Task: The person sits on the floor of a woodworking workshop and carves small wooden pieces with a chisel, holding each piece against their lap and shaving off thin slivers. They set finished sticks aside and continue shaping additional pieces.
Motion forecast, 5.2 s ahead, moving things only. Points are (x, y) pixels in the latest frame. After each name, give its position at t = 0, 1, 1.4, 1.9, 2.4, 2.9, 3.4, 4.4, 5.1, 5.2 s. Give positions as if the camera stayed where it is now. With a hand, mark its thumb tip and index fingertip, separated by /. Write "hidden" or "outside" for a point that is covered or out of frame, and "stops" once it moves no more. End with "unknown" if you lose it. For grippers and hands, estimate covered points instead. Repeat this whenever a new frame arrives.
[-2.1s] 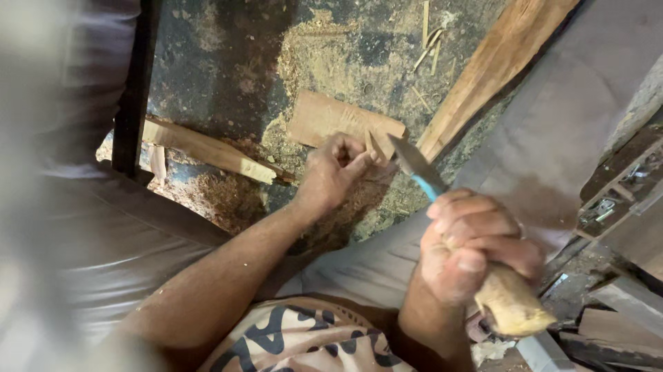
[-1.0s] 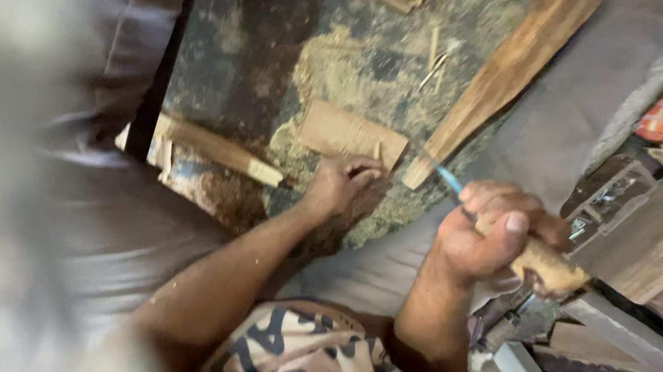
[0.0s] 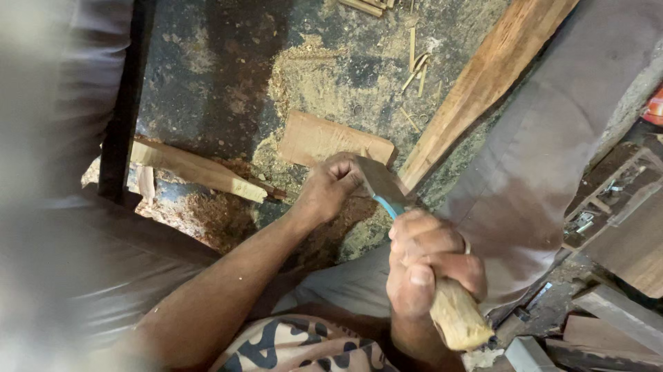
chisel with blue neck and wooden handle: (409, 229) (478, 224) (477, 224) (465, 231) (422, 233) (394, 211) (420, 231) (401, 218) (446, 201) (437, 205)
small wooden peg: (360, 160) (354, 164) (367, 166) (366, 166) (369, 158) hidden hidden hidden (366, 163) (360, 146)
left hand: (363, 173)/(363, 180) (355, 160)/(360, 143) (365, 178)/(372, 169) (370, 181)/(372, 165) (365, 174)/(365, 179) (370, 172)/(367, 178) (372, 170)/(369, 177) (366, 174)/(362, 182) (366, 182)/(368, 173) (361, 173)/(360, 169)
right hand: (419, 272)/(430, 260) (521, 218)/(515, 218) (527, 232)/(524, 225) (514, 252)/(518, 243) (440, 281)/(449, 266) (383, 223)/(398, 223) (427, 273)/(441, 262) (398, 240)/(413, 237) (474, 202)/(487, 201) (460, 211)/(471, 214)

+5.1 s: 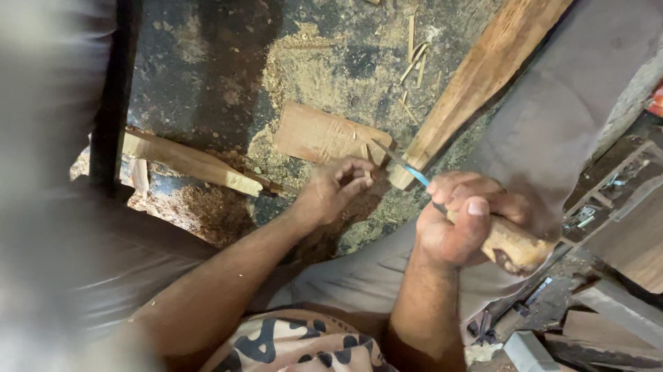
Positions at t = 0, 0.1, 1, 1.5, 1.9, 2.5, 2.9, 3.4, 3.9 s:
chisel with blue neck and wooden handle: (448, 198) (438, 202) (410, 206) (405, 186) (487, 236) (434, 249) (398, 229) (393, 212) (443, 201)
small wooden peg: (367, 160) (361, 143) (361, 75) (352, 152) (364, 172) (365, 166) (365, 164) (365, 161) (366, 159)
left hand: (367, 180)/(368, 170) (362, 170)/(360, 166) (359, 94)/(362, 81) (340, 156)/(349, 117) (362, 187)/(368, 158) (363, 185)/(361, 166) (362, 185)/(357, 187) (365, 176)/(363, 183) (367, 170)/(364, 179)
right hand: (476, 199)/(489, 198) (461, 208)/(473, 212) (403, 200)/(420, 206) (400, 173)/(416, 181) (525, 257)/(523, 253) (447, 318)/(456, 292) (391, 278)/(407, 267) (392, 244)/(404, 236) (475, 210)/(476, 215)

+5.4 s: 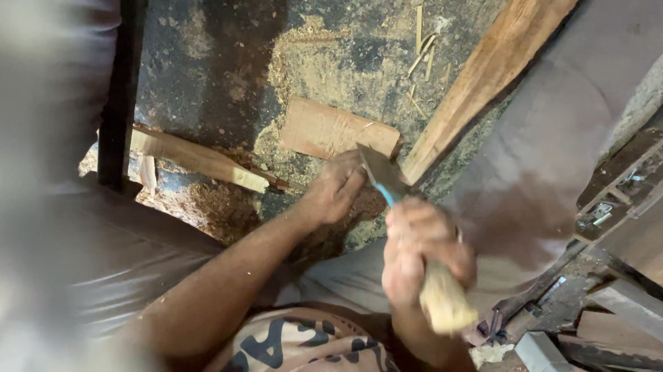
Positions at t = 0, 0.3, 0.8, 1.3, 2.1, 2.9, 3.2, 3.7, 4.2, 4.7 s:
chisel with blue neck and wooden handle: (404, 217) (392, 207) (390, 197) (435, 222) (399, 200) (450, 167) (441, 170) (446, 218) (407, 234) (425, 187)
small wooden peg: hidden hidden hidden (377, 147) hidden (378, 123) (385, 120) (374, 159) stops
left hand: (361, 170)/(373, 171) (367, 173)/(379, 167) (364, 163)/(373, 160) (376, 160)/(369, 169) (372, 159)/(364, 162) (373, 136)/(378, 122) (374, 147)/(378, 125) (373, 162)/(376, 145) (368, 171)/(365, 177) (373, 169)/(369, 169)
right hand: (416, 258)/(425, 248) (398, 242)/(412, 235) (395, 206)/(408, 210) (452, 263)/(467, 252) (387, 221)/(402, 217) (478, 160)/(485, 157) (463, 162)/(472, 158) (469, 249)/(478, 240) (401, 283)/(421, 264) (436, 181)/(457, 183)

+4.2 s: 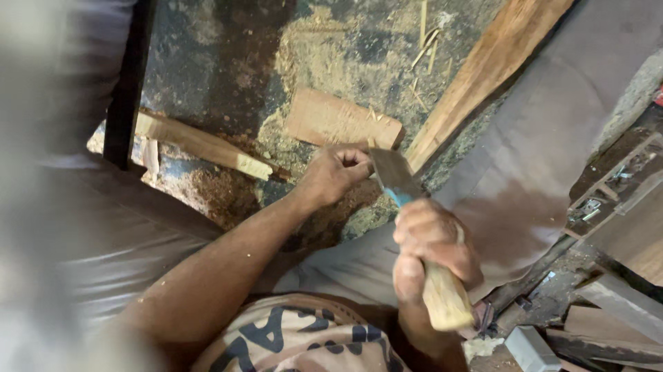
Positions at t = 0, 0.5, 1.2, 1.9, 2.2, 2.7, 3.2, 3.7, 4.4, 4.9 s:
chisel with blue neck and wooden handle: (412, 217) (427, 177) (444, 154) (478, 91) (488, 72) (469, 79) (405, 143) (327, 154) (327, 138) (284, 128)
small wooden peg: (372, 148) (375, 149) (382, 134) (390, 25) outside outside hidden hidden hidden hidden
left hand: (369, 166)/(365, 172) (373, 164)/(369, 165) (379, 146)/(388, 132) (392, 34)/outside outside outside (174, 77)/(180, 42) (556, 200)/(553, 190) (525, 140)/(518, 114) outside
right hand: (407, 263)/(425, 246) (439, 172)/(458, 173) (463, 135)/(473, 132) (504, 53)/(511, 59) (506, 9)/(514, 17) (473, 23)/(480, 26) (391, 138)/(395, 134) (268, 185)/(269, 171) (253, 193)/(248, 174) (225, 182)/(213, 131)

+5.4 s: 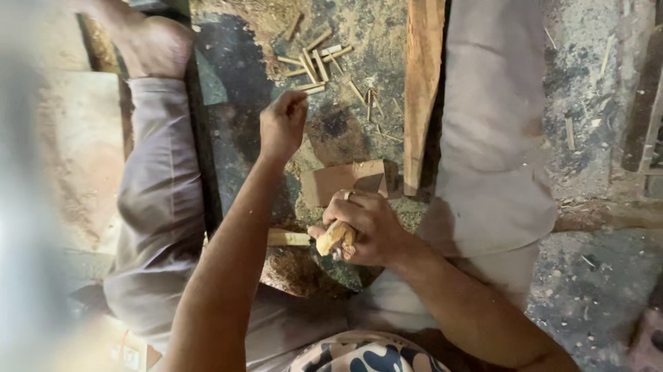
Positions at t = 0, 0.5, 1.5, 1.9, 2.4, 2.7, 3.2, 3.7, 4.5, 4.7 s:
chisel with blue neck and wooden handle: (346, 207) (355, 218) hidden hidden (353, 210) (418, 171) (411, 190) (372, 240) (371, 210) (418, 199)
small wooden peg: (569, 133) (573, 126) (580, 112) (607, 138) (315, 130) (328, 190) (370, 200) stops
left hand: (304, 99)/(302, 92) (328, 40)/(329, 42) (533, 142)/(555, 137) (601, 136)/(627, 121) (299, 123)/(305, 97) (326, 187)/(328, 177) (372, 209)/(372, 212) (378, 215)/(379, 219) (375, 208)/(376, 212) (376, 208)/(376, 214)
right hand: (310, 234)/(333, 226) (321, 250)/(336, 224) (271, 277)/(263, 242) (289, 279)/(282, 241) (329, 237)/(343, 220) (417, 152)/(433, 151) (447, 208)/(443, 189) (396, 301)/(400, 267) (420, 212)/(409, 213) (481, 197)/(459, 192)

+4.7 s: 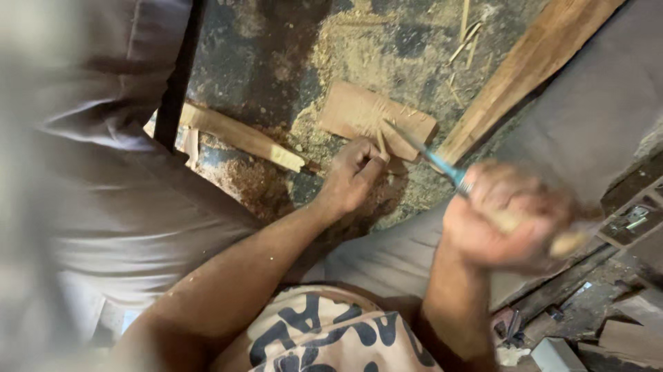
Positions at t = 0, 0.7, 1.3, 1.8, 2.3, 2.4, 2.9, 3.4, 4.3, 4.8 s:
chisel with blue neck and wooden handle: (471, 188) (414, 212) (435, 170) (456, 177) (434, 225) (426, 217) (413, 192) (493, 212) (461, 238) (426, 205)
small wooden peg: (381, 145) (378, 144) (375, 143) (376, 146) (377, 143) (377, 143) (375, 133) (373, 122) (384, 144) (387, 144)
left hand: (381, 159)/(374, 164) (369, 162)/(384, 157) (367, 156)/(363, 145) (375, 163)/(378, 150) (376, 162)/(376, 152) (376, 164)/(377, 153) (353, 163)/(351, 161) (357, 133)/(356, 115) (381, 161)/(374, 164) (379, 161)/(376, 168)
right hand: (557, 226)/(526, 206) (412, 301)/(425, 254) (510, 207)/(467, 183) (516, 215)/(502, 186) (468, 322)/(465, 268) (455, 312)/(455, 260) (438, 269)/(448, 226) (590, 300)/(563, 245) (502, 339)/(497, 285) (420, 277)/(436, 238)

